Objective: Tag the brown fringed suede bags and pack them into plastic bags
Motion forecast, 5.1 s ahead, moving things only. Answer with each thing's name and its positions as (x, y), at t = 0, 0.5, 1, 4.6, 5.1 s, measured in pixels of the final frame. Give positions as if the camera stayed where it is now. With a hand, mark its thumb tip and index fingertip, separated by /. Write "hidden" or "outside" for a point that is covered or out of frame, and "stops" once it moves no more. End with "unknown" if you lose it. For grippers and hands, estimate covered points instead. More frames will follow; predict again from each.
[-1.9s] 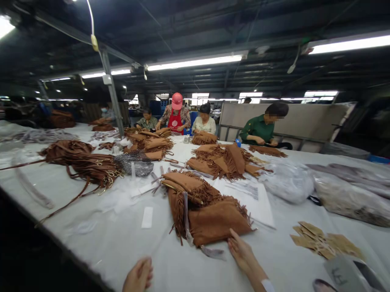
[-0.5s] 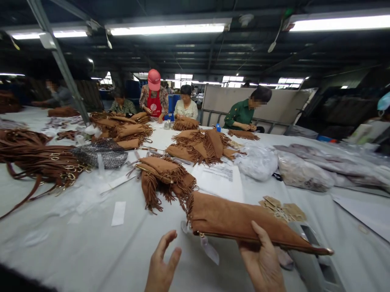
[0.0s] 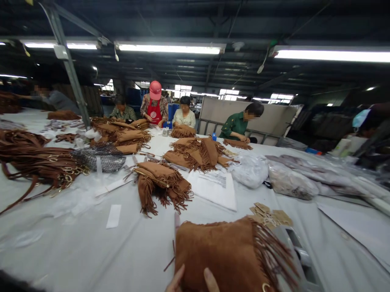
brown fringed suede bag: (222, 255) (222, 243) (207, 247) (220, 223) (220, 223)
left hand: (184, 251)/(196, 256) (170, 228)/(174, 228) (156, 250)/(158, 247) unknown

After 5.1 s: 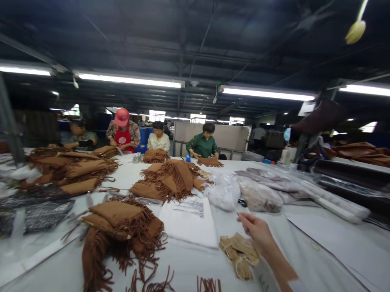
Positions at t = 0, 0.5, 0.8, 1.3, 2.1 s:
brown fringed suede bag: (177, 287) outside outside outside outside
kraft paper hang tag with string: (252, 253) outside outside outside outside
right hand: (237, 214)/(237, 216) outside outside outside outside

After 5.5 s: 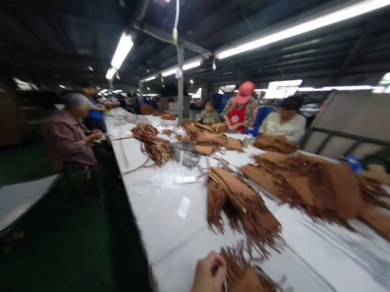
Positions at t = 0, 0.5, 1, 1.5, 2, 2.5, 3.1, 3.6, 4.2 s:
kraft paper hang tag with string: hidden hidden hidden hidden outside (230, 284) outside outside outside

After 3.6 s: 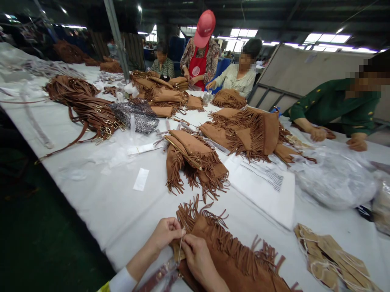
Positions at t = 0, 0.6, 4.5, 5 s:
brown fringed suede bag: (230, 260) (239, 280) outside (306, 284)
left hand: (185, 232)/(178, 232) (179, 238)/(180, 242) unknown
right hand: (182, 240)/(180, 252) (188, 249)/(180, 232) unknown

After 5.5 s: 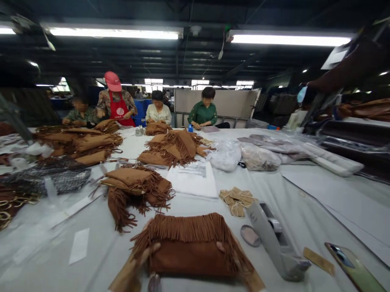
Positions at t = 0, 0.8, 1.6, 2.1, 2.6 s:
brown fringed suede bag: (186, 247) (191, 238) stops
kraft paper hang tag with string: hidden (131, 278) (131, 278) (137, 259) (143, 241)
left hand: (159, 242)/(159, 221) (177, 238)/(176, 225) (182, 247)/(177, 226) (131, 279)/(133, 270) (142, 235)/(144, 237)
right hand: (225, 249)/(222, 228) (204, 233)/(199, 227) (195, 242)/(197, 228) outside/(146, 287) outside

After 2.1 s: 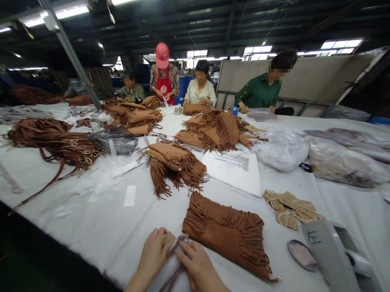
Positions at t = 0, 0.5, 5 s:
kraft paper hang tag with string: (172, 229) (178, 216) hidden
left hand: (165, 241)/(166, 234) (178, 211)/(179, 212) (198, 239)/(199, 241)
right hand: (187, 264)/(177, 254) (189, 267)/(179, 261) (219, 229)/(218, 220)

